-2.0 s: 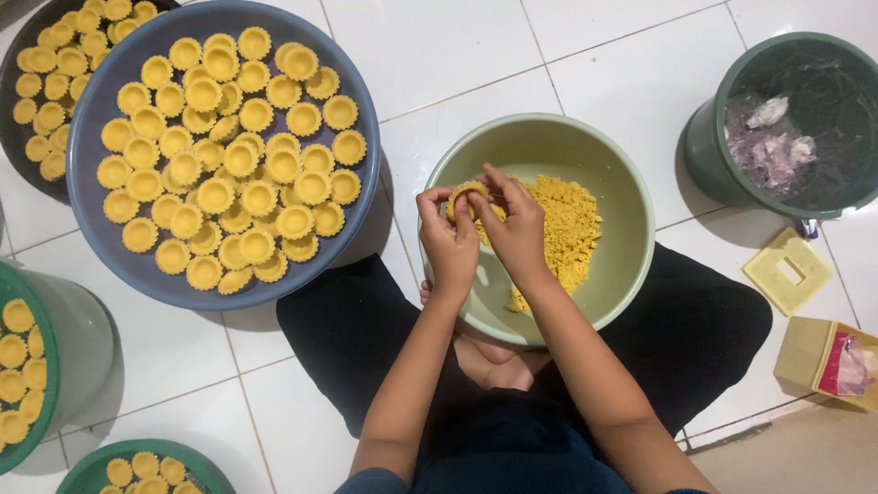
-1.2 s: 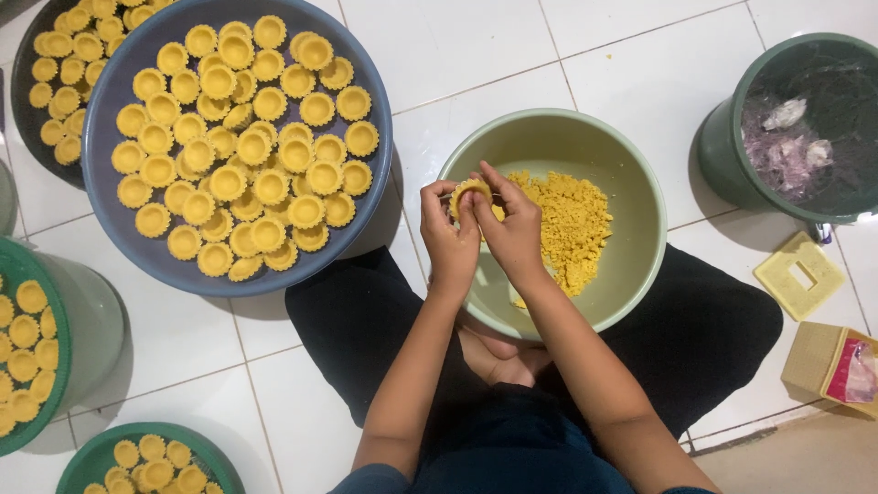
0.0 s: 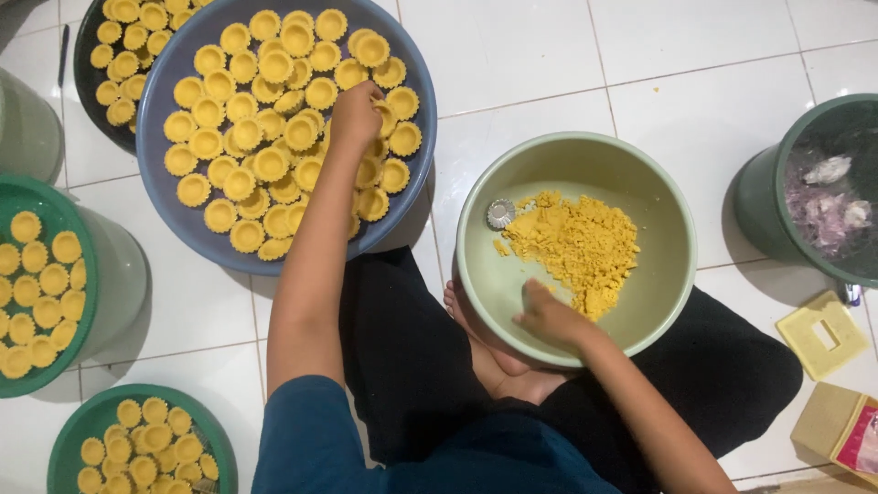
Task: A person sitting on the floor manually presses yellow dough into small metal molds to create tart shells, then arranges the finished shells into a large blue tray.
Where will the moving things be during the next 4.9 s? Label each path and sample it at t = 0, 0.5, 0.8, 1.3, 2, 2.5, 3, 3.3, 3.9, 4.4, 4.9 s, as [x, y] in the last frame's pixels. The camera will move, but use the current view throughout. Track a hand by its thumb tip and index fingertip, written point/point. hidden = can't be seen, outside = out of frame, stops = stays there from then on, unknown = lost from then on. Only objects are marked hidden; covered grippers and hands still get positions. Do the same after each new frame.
fluted metal tart mold: [501, 213] [501, 213] [501, 213] [509, 205] [510, 208] [511, 215] [517, 228] [517, 227] [504, 228] [514, 220] [525, 234]
left hand: [368, 114]/[380, 102] [365, 100]/[380, 88] [508, 177]/[516, 169] [495, 208]/[496, 200] [505, 203]/[509, 196] [505, 206]/[509, 200] [510, 222]/[518, 209] [509, 220]/[515, 206] [498, 224]/[498, 213] [508, 217]/[503, 211] [519, 216]/[524, 217]
right hand: [516, 316]/[527, 279] [544, 319]/[546, 324] [527, 316]/[541, 307] [554, 327]/[550, 331] [492, 266]/[490, 260] [521, 291]/[537, 265] [526, 311]/[532, 312] [556, 321]/[553, 314] [531, 317]/[549, 332] [510, 315]/[523, 334] [593, 245]/[580, 283]

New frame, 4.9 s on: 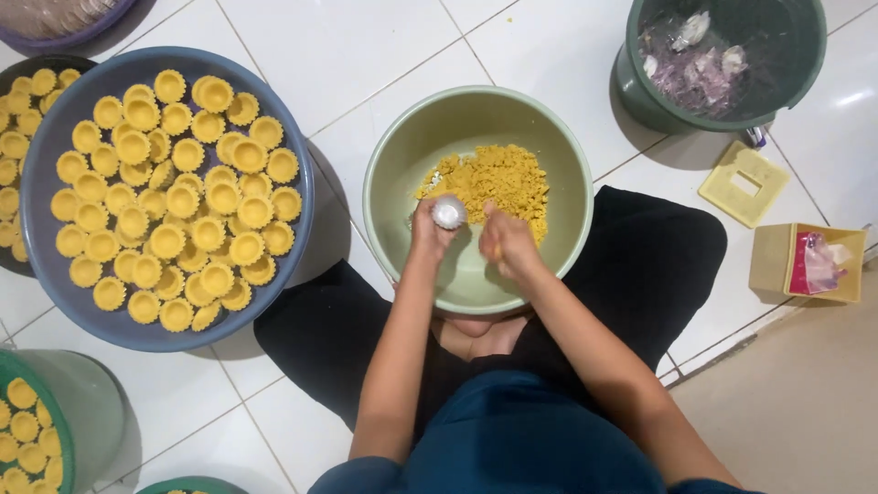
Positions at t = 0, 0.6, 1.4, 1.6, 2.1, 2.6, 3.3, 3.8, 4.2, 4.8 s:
fluted metal tart mold: [447, 211] [470, 217] [472, 220] [475, 222] [474, 228] [479, 229] [474, 228] stops
left hand: [433, 197]/[441, 196] [434, 198]/[468, 207] [472, 215]/[465, 208] [479, 219]/[468, 214] [475, 226]/[462, 226] [481, 227]/[467, 233] [474, 229]/[462, 225] [477, 234]/[461, 227] [472, 227]/[460, 225] [469, 226]/[459, 228]
right hand: [498, 203]/[498, 243] [471, 230]/[475, 217] [479, 230]/[485, 218] [482, 232]/[484, 214] [482, 233]/[480, 220] [482, 232]/[479, 221] [479, 234]/[477, 221] [480, 237]/[475, 227] [479, 232]/[478, 224] [478, 232]/[481, 199]

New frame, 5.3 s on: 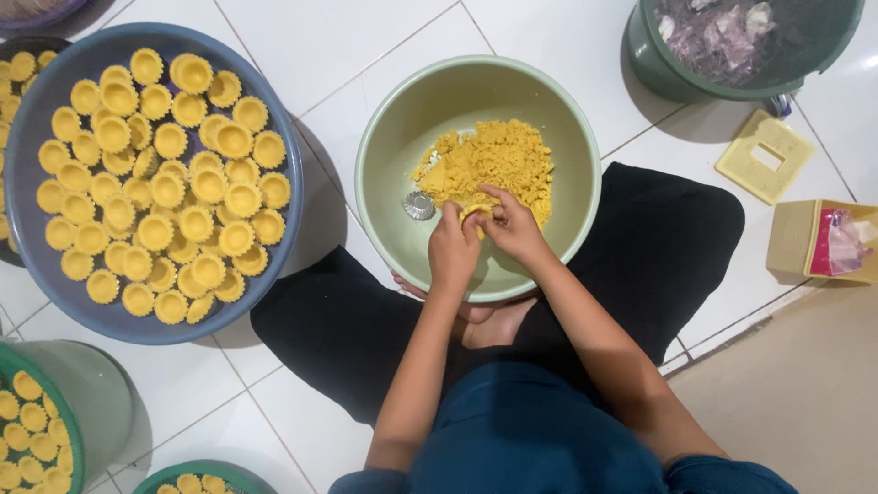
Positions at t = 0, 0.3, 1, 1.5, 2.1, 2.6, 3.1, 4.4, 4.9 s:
left hand: [473, 218]/[461, 214] [467, 216]/[461, 216] [474, 216]/[463, 217] [473, 216]/[463, 219] [477, 221]/[474, 198] [478, 216]/[475, 205] [481, 214]/[474, 197] [483, 212]/[479, 195] [474, 216]/[475, 210]
right hand: [479, 218]/[479, 186] [476, 220]/[477, 187] [479, 222]/[481, 185] [477, 223]/[479, 182] [465, 243]/[454, 212] [486, 206]/[487, 183] [492, 186]/[487, 164] [498, 179]/[500, 158] [471, 276]/[436, 236]

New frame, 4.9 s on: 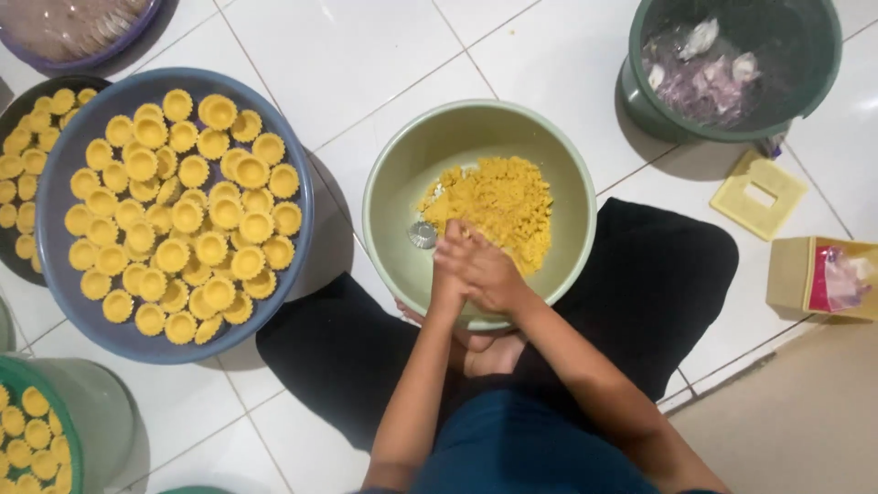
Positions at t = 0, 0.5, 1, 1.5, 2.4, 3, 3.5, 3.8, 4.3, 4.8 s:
fluted metal tart mold: [472, 234] [471, 236] [470, 237] [465, 235] [461, 233] [352, 260] [144, 192] [154, 190] [174, 187] [174, 187]
fluted metal tart mold: [423, 235] [423, 235] [423, 235] [423, 235] [423, 235] [423, 235] [423, 235] [423, 235] [426, 224] [429, 213]
left hand: [472, 237]/[472, 232] [472, 234]/[470, 227] [481, 238]/[473, 226] [450, 218]/[463, 216] [454, 207]/[465, 207] [369, 214]/[375, 206] [225, 174]/[184, 163] [247, 149]/[197, 135] [434, 199]/[431, 197] [425, 206]/[420, 199]
right hand: [467, 296]/[434, 257] [470, 240]/[470, 221] [487, 227]/[480, 202] [511, 206]/[472, 188] [471, 209]/[480, 162] [456, 185]/[422, 184] [460, 289]/[445, 259] [485, 264]/[494, 220] [492, 266]/[501, 264] [470, 237]/[482, 236]

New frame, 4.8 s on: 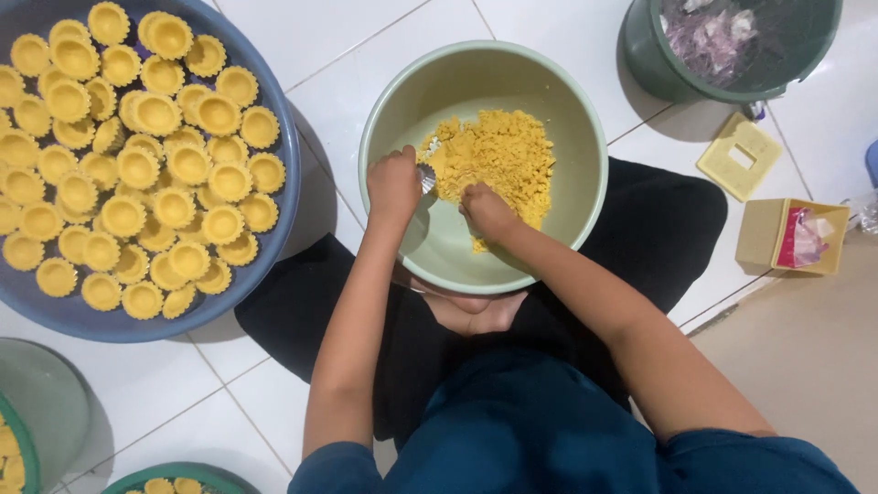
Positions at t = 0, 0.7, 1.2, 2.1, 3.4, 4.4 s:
fluted metal tart mold: [423, 178] [417, 197] [405, 182] [423, 188] [418, 186] [398, 181]
left hand: [413, 173]/[407, 164] [407, 193]/[401, 196] [397, 180]/[390, 187] [411, 187]/[405, 194] [406, 189]/[400, 197] [387, 185]/[382, 188]
right hand: [456, 209]/[467, 208] [460, 251]/[468, 233] [467, 239]/[489, 225] [447, 269]/[454, 259] [472, 236]/[482, 223] [476, 247]/[497, 265]

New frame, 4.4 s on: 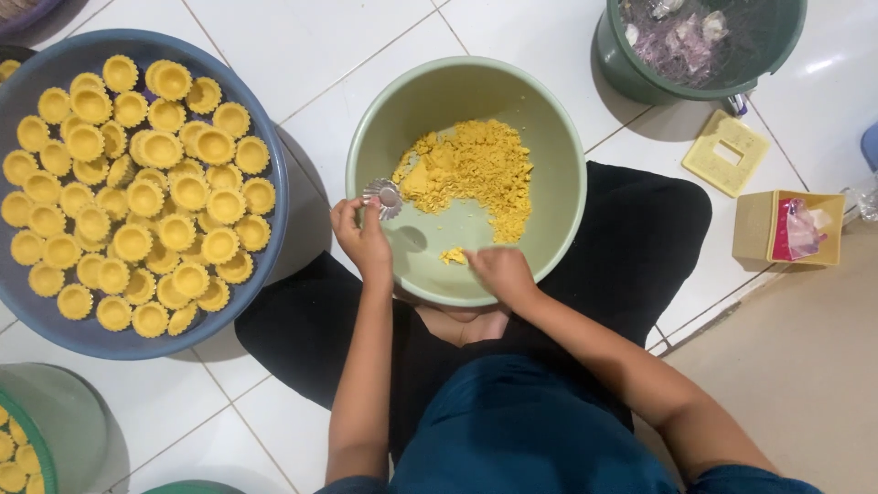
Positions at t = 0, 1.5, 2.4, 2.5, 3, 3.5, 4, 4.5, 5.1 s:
fluted metal tart mold: [383, 199] [449, 222] [465, 217] [466, 220] [472, 222] [470, 221] [466, 222] stops
left hand: [376, 203]/[371, 206] [415, 193]/[445, 210] [466, 216]/[456, 207] [476, 220]/[458, 211] [473, 222]/[457, 219] [469, 218]/[456, 218] [458, 224]/[454, 220] stops
right hand: [465, 257]/[487, 274] [464, 214]/[466, 204] [471, 226]/[473, 214] [475, 223]/[472, 210] [475, 223]/[469, 212] [471, 225]/[467, 213] stops

